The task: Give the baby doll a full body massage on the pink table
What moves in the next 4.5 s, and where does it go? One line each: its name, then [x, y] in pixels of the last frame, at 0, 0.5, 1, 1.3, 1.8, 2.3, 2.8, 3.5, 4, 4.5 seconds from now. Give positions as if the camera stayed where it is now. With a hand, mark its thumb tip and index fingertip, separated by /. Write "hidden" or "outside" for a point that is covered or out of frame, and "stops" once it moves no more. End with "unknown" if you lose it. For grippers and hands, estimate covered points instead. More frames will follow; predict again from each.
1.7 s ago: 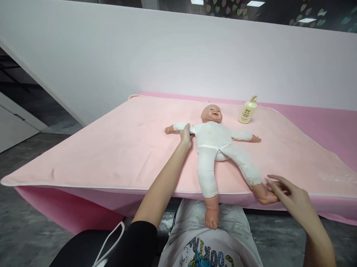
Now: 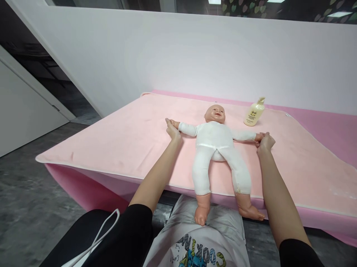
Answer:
left hand: [166, 118]/[174, 123] [159, 121]/[173, 120] [159, 122]/[170, 119] [156, 124]/[170, 120] [158, 124]/[169, 120] [160, 121]/[170, 119] [156, 125]/[168, 120] [168, 123]/[169, 120] [171, 122]/[170, 120] [197, 125]/[196, 119]
right hand: [266, 132]/[261, 134] [272, 131]/[262, 134] [262, 131]/[261, 134] [266, 131]/[260, 133] [265, 130]/[260, 132] [265, 130]/[260, 133] [273, 130]/[261, 133] [261, 133]/[261, 130] [253, 134]/[254, 128] [255, 129]/[247, 126]

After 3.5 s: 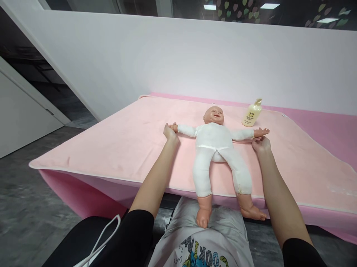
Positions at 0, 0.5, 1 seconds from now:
left hand: [167, 125]/[168, 122] [170, 124]/[169, 122] [197, 127]/[195, 121]
right hand: [259, 133]/[259, 130] [252, 135]/[252, 129] [254, 129]/[246, 126]

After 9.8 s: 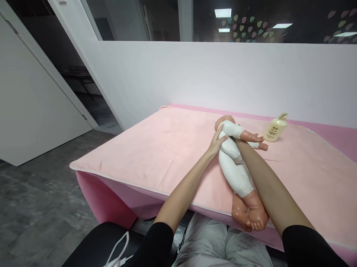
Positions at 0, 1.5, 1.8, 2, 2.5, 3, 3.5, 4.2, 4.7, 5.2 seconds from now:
baby doll with white body: [231, 151] [223, 147] [225, 147] [225, 148] [227, 147] [226, 147] [225, 147] [228, 148] stops
left hand: [229, 135]/[225, 123] [202, 133]/[207, 133] unknown
right hand: [251, 122]/[247, 119] [237, 144]/[242, 141] unknown

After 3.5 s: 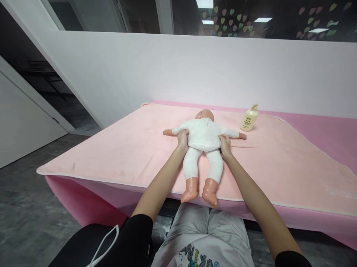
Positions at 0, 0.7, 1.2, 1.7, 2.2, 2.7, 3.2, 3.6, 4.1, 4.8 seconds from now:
left hand: [191, 131]/[190, 130] [203, 151]/[205, 139] [202, 144]/[202, 142] [204, 147]/[204, 141] [199, 135]/[202, 134] [204, 139]/[204, 138] [203, 138]/[205, 137] [202, 135]/[200, 126] [201, 130]/[200, 132] [202, 126]/[203, 124]
right hand: [219, 136]/[220, 135] [219, 136]/[219, 136] [220, 136]/[220, 132] [212, 139]/[209, 137] [207, 143]/[206, 142] [206, 143]/[206, 139] [208, 137]/[207, 136] [208, 137]/[206, 137] [207, 131]/[208, 125] [209, 130]/[209, 131]

